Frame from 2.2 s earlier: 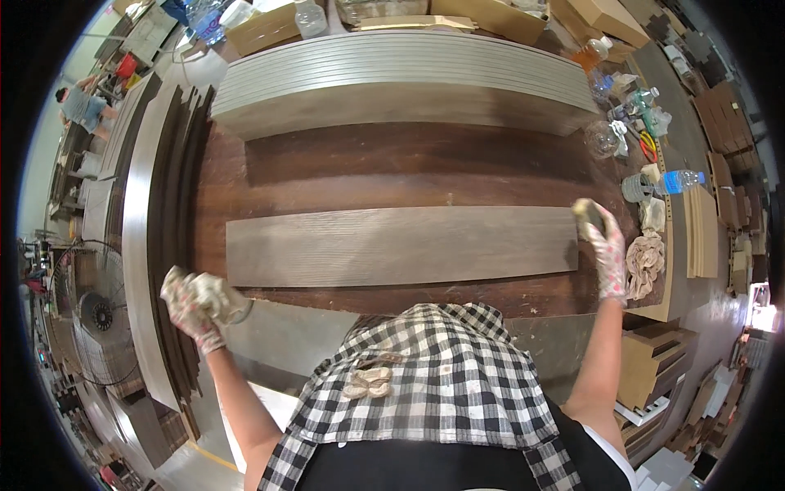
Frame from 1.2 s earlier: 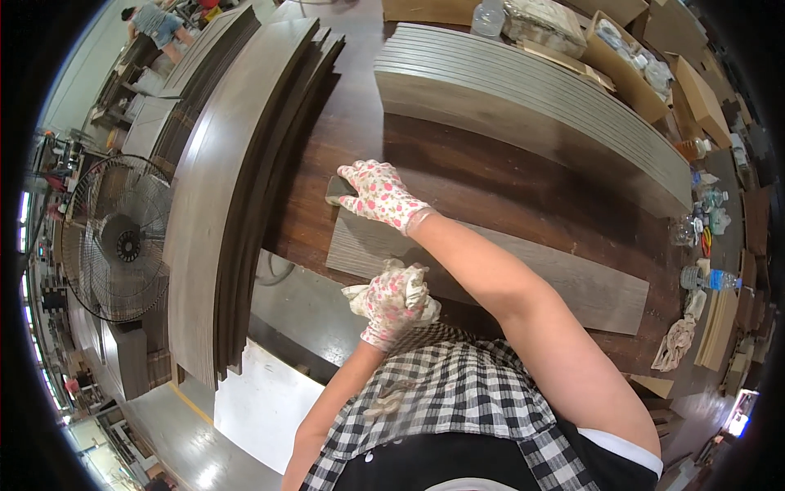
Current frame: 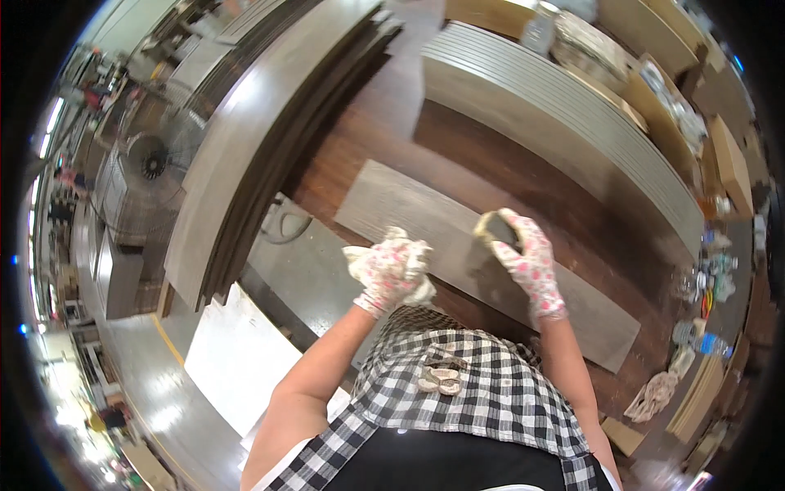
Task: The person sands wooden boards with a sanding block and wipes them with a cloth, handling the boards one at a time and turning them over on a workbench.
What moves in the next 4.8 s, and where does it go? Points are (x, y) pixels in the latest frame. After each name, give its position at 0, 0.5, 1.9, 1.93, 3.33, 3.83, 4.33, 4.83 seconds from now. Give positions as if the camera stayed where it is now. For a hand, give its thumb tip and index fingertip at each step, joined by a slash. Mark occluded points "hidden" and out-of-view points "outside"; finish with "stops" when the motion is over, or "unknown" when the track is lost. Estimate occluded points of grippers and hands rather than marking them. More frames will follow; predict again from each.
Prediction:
sanding block: (494, 228) (363, 197) (525, 217) (523, 217) (527, 216) (648, 334) (647, 341) (650, 341)
off-white wiping cloth: (392, 265) (415, 271) (375, 228) (364, 224) (373, 203) (466, 249) (599, 304) (359, 211)
left hand: (422, 267)/(423, 247) (458, 296)/(465, 269) (382, 205)/(380, 173) (366, 197)/(362, 166) (425, 212)/(433, 184) (493, 276)/(517, 241) (601, 349)/(619, 338) (408, 203)/(404, 178)
right hand: (500, 245)/(508, 215) (379, 212)/(368, 185) (529, 232)/(549, 215) (530, 232)/(549, 214) (522, 225)/(545, 209) (643, 342)/(652, 342) (639, 346)/(644, 350) (649, 341)/(654, 338)

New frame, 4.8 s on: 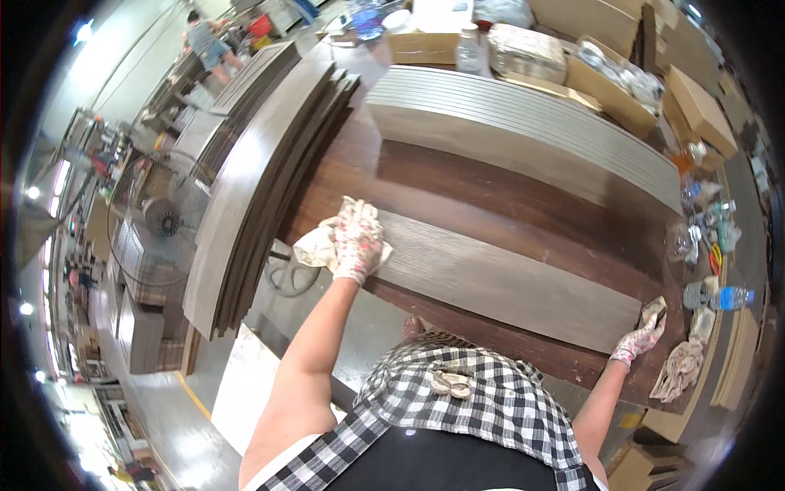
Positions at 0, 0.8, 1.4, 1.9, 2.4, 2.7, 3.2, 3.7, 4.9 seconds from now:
sanding block: (654, 313) (524, 336) (487, 260) (285, 179) (346, 187) (498, 222) (709, 325) stops
off-white wiping cloth: (336, 243) (327, 304) (271, 355) (241, 369) (196, 311) (350, 267) (462, 265) (371, 199) (349, 193)
grey wooden board: (491, 279) (479, 268) (390, 236) (259, 202) (264, 144) stops
bunch of grey wooden boards: (527, 129) (527, 129) (527, 129) (527, 129) (527, 129) (527, 129) (527, 129) (527, 129) (530, 194)
left hand: (377, 230)/(370, 209) (341, 268)/(337, 272) (259, 328)/(260, 332) (223, 347)/(221, 350) (173, 297)/(166, 277) (364, 252)/(364, 233) (478, 235)/(472, 242) (341, 155)/(349, 150) (318, 122)/(341, 114)
right hand: (655, 313)/(662, 310) (545, 337)/(525, 317) (491, 261)/(483, 239) (285, 167)/(282, 174) (348, 180)/(344, 174) (508, 228)/(502, 208) (712, 320)/(716, 325) (658, 257)/(681, 249) (665, 256)/(674, 243)

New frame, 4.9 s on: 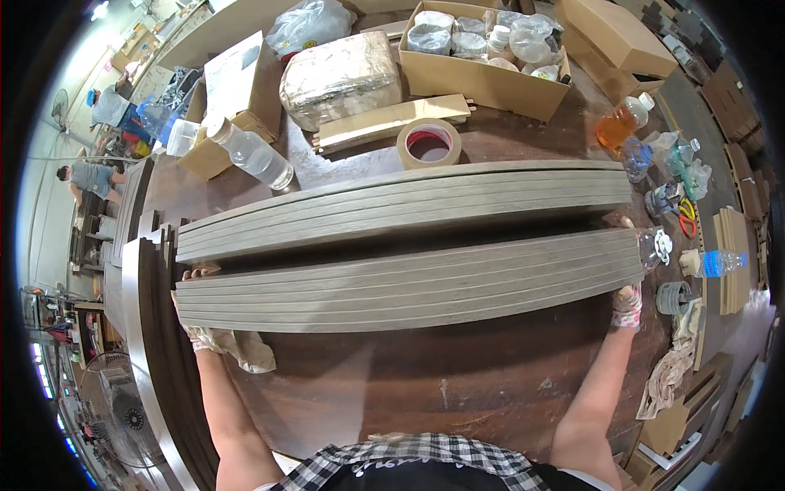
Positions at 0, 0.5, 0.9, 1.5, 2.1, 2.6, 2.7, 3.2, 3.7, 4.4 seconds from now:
off-white wiping cloth: (239, 346) (224, 357) (235, 406) (211, 348) (246, 295) (193, 374) (198, 387) (202, 397) (385, 440) (323, 440)
bunch of grey wooden boards: (411, 288) (406, 307) (402, 398) (396, 409) stops
bunch of grey wooden boards: (405, 196) (405, 196) (405, 196) (405, 196) (389, 210) (377, 309) (384, 324) (435, 325) stops
grey wooden board: (407, 227) (407, 227) (407, 227) (407, 227) (392, 243) (356, 360) (361, 371) (385, 402) stops
left hand: (174, 291)/(187, 271) (170, 307)/(181, 291) (201, 343)/(211, 350) (174, 296)/(160, 268) (184, 246)/(181, 234) (129, 287)/(144, 273) (133, 296)/(148, 281) (139, 339)/(148, 332) (401, 436)/(405, 403) (276, 439)/(269, 400)
right hand: (625, 279)/(635, 245) (641, 277)/(632, 255) (629, 312)/(627, 310) (619, 200)/(641, 172) (638, 193)/(623, 181) (715, 255)/(690, 246) (708, 259)/(685, 253) (645, 304)/(654, 283) (645, 302)/(651, 281) (356, 435)/(350, 427)

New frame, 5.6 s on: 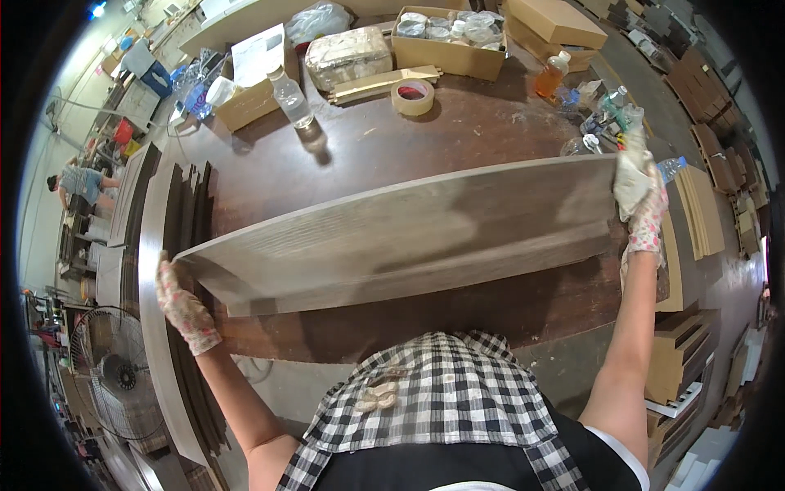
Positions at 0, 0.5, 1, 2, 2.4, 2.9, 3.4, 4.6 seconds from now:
sanding block: (637, 211) (637, 211) (637, 211) (650, 206) (654, 205) (519, 191) (235, 244) (632, 194)
off-white wiping cloth: (633, 179) (651, 241) (396, 250) (466, 280) (438, 299) (387, 320) (375, 324) (414, 266)
grey wooden board: (411, 227) (421, 248) stops
left hand: (165, 268)/(167, 253) (211, 310)/(189, 297) (243, 287)/(224, 268) (461, 283)/(465, 256) (428, 300)/(428, 277) (377, 319)/(378, 302) (373, 326)/(372, 306) (415, 273)/(421, 248)
right hand: (649, 163)/(641, 157) (675, 235)/(676, 229) (394, 263)/(394, 231) (636, 201)/(640, 193) (648, 198)/(662, 198) (522, 205)/(519, 175) (251, 253)/(250, 226) (635, 195)/(641, 187)

